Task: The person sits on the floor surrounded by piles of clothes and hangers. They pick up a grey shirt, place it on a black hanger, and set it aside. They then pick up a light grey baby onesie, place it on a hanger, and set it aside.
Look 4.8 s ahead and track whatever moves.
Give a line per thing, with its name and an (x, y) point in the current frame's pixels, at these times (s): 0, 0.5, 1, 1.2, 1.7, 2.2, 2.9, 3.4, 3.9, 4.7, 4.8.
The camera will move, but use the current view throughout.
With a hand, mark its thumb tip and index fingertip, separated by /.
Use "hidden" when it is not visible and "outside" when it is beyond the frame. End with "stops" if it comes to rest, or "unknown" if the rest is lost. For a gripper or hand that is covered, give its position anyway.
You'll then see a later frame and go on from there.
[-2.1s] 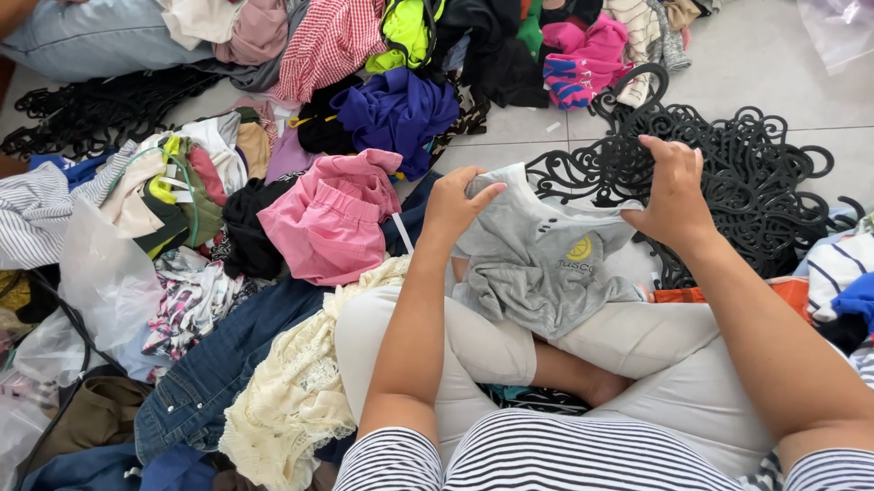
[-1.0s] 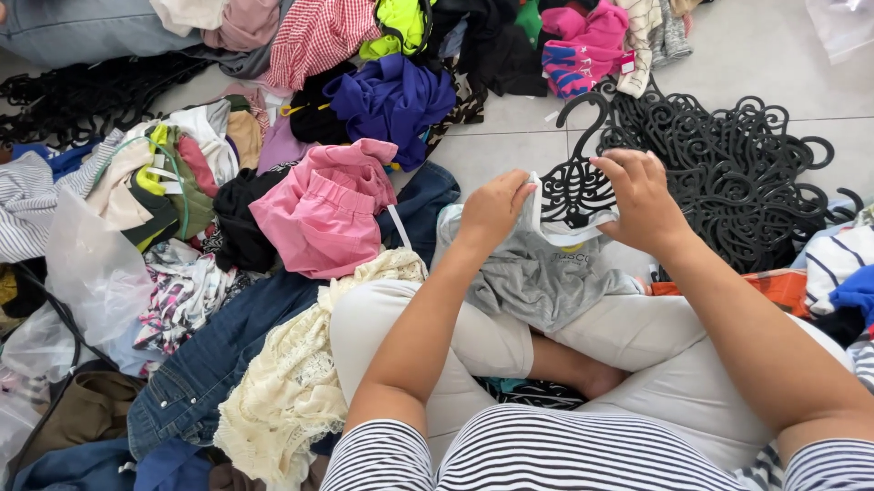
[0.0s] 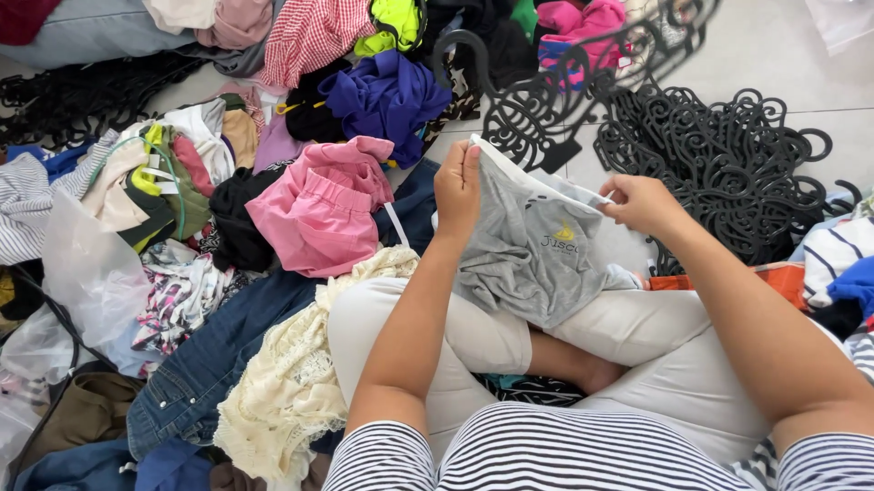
grey baby shirt with white collar: (526, 243) (538, 238) (552, 234) (550, 238) (554, 239) (550, 238) (548, 227) (551, 229) (548, 235) (537, 247) (535, 248)
black ornate plastic hanger: (533, 120) (557, 144) (561, 142) (562, 145) (560, 152) (557, 171) (548, 139) (550, 146) (554, 156) (559, 185) (559, 188)
left hand: (474, 145)/(483, 154) (494, 159)/(490, 152) (499, 165)/(497, 161) (505, 170)/(501, 164) (502, 172)/(495, 170) (509, 177)/(498, 175) (485, 154)/(480, 155) (489, 153)/(480, 161) (496, 158)/(484, 168) (514, 175)/(500, 180) (514, 175)/(502, 179)
right hand: (605, 212)/(603, 199) (664, 163)/(661, 161) (697, 153)/(696, 144) (706, 148)/(699, 140) (702, 125)/(687, 149) (659, 171)/(666, 167) (677, 177)/(708, 126) (665, 157)/(666, 148) (665, 161)/(672, 156) (610, 204)/(609, 185) (611, 200)/(610, 183)

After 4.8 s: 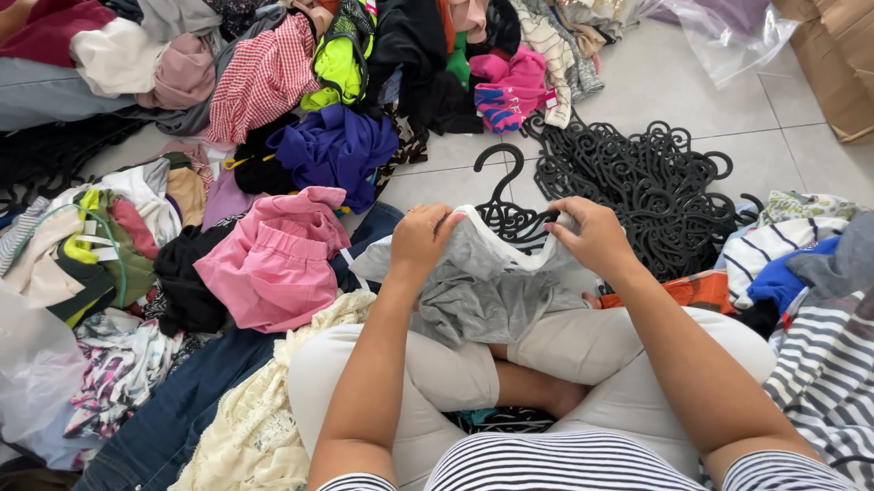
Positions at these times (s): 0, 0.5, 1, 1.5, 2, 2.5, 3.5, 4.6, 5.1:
grey baby shirt with white collar: (489, 281) (500, 276) (502, 271) (503, 270) (511, 280) (509, 268) (507, 278) (495, 283) (500, 282)
black ornate plastic hanger: (505, 222) (521, 211) (538, 195) (539, 191) (527, 209) (504, 192) (511, 207) (505, 210) (518, 221)
left hand: (462, 214)/(452, 218) (448, 220)/(436, 214) (435, 207)/(425, 210) (410, 191)/(412, 202) (493, 227)/(468, 199) (459, 207)/(451, 203) (470, 215)/(459, 216) (463, 213)/(449, 215) (484, 224)/(471, 218)
right hand: (553, 230)/(550, 214) (575, 216)/(577, 202) (591, 198)/(598, 187) (599, 197)/(609, 181) (580, 212)/(586, 194) (586, 205)/(605, 170) (560, 224)/(565, 215) (549, 259)/(546, 249) (554, 239)/(549, 224)

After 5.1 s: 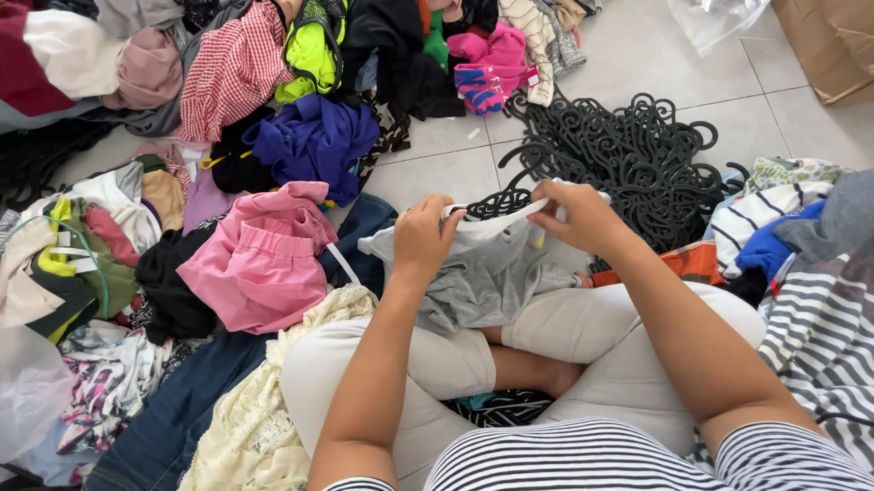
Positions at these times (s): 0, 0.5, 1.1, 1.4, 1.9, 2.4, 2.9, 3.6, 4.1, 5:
grey baby shirt with white collar: (485, 267) (490, 257) (489, 264) (488, 265) (487, 260) (481, 261) (477, 262) (478, 261) (485, 249) (489, 231)
black ornate plastic hanger: (498, 205) (483, 182) (485, 199) (488, 202) (476, 193) (465, 193) (459, 193) (456, 196) (467, 175) (501, 131)
left hand: (465, 210)/(451, 205) (442, 197)/(429, 199) (447, 203)/(433, 203) (448, 205)/(436, 204) (440, 202)/(425, 202) (431, 201)/(418, 201) (406, 190)/(414, 197) (412, 196)/(411, 197) (402, 191)/(385, 191) (391, 184)/(380, 186)
right hand: (536, 220)/(530, 206) (564, 192)/(587, 145) (551, 196)/(559, 192) (551, 200)/(557, 195) (542, 211)/(543, 158) (560, 223)/(551, 164) (557, 219)/(548, 160) (555, 224)/(544, 161) (564, 205)/(565, 140) (589, 177)/(617, 107)

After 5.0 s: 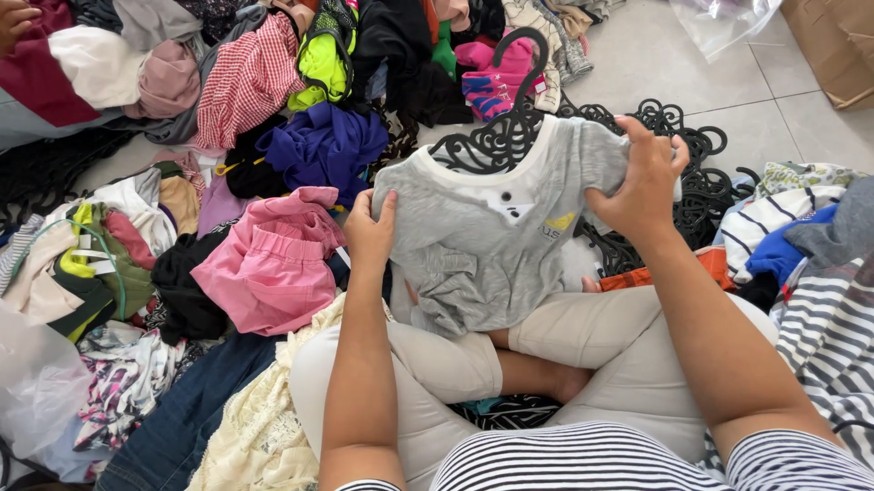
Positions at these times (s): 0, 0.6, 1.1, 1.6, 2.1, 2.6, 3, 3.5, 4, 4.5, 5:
grey baby shirt with white collar: (492, 239) (490, 236) (486, 265) (488, 265) (489, 252) (486, 258) stops
black ornate plastic hanger: (503, 140) (497, 144) (466, 203) (459, 202) (458, 193) (466, 198) (465, 200) (473, 181) (481, 180) stops
left hand: (395, 193)/(384, 195) (363, 194)/(352, 175) (448, 216)/(434, 205) (444, 208)/(432, 214) (437, 200)/(424, 203) (440, 205)/(427, 209) (444, 207)/(433, 214) (415, 206)/(403, 220) (442, 217)/(404, 210) (430, 202)/(404, 216) (429, 202)/(405, 215)
right hand: (590, 185)/(616, 116) (581, 194)/(590, 134) (561, 221)/(548, 165) (549, 216)/(549, 170) (604, 158)/(603, 164) (554, 230)/(551, 147) (560, 213)/(549, 159) (566, 210)/(571, 164) (565, 217)/(572, 168) (561, 228)/(565, 170) (563, 229)/(565, 171)

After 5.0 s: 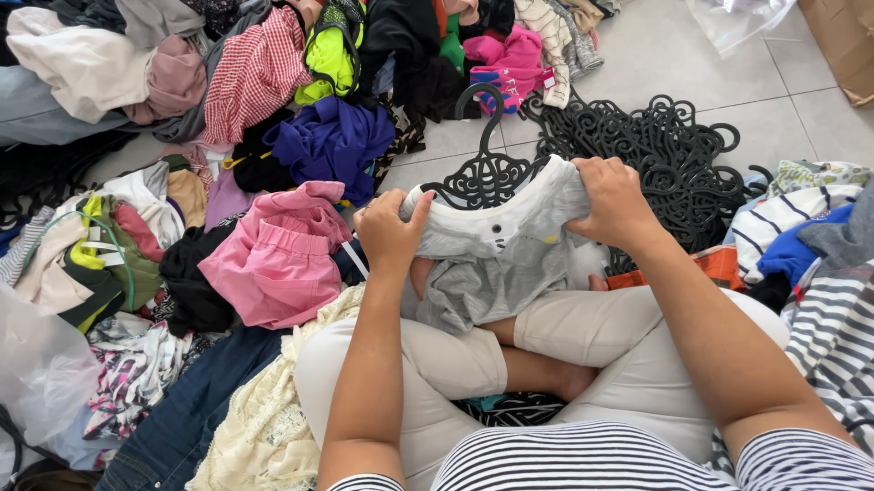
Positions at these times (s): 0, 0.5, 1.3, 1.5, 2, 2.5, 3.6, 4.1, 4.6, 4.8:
grey baby shirt with white collar: (492, 254) (491, 254) (491, 256) (491, 256) (495, 251) (491, 249) (483, 262) (479, 271) stops
black ornate plastic hanger: (486, 179) (486, 179) (485, 181) (486, 180) (484, 174) (481, 168) (486, 182) (494, 198) (498, 204) (498, 207)
left hand: (435, 196)/(411, 209) (434, 195)/(410, 209) (430, 191)/(410, 210) (431, 191)/(409, 210) (433, 196)/(412, 194) (431, 199)/(416, 201) (441, 199)/(427, 216) (449, 203)/(430, 222) stops
right hand: (570, 225)/(573, 165) (570, 227)/(572, 165) (567, 230)/(569, 167) (566, 227)/(567, 162) (573, 218)/(567, 150) (531, 232)/(536, 148) (512, 236)/(510, 228) (515, 249)/(511, 243) (512, 254)/(509, 247) (514, 257)/(509, 249)

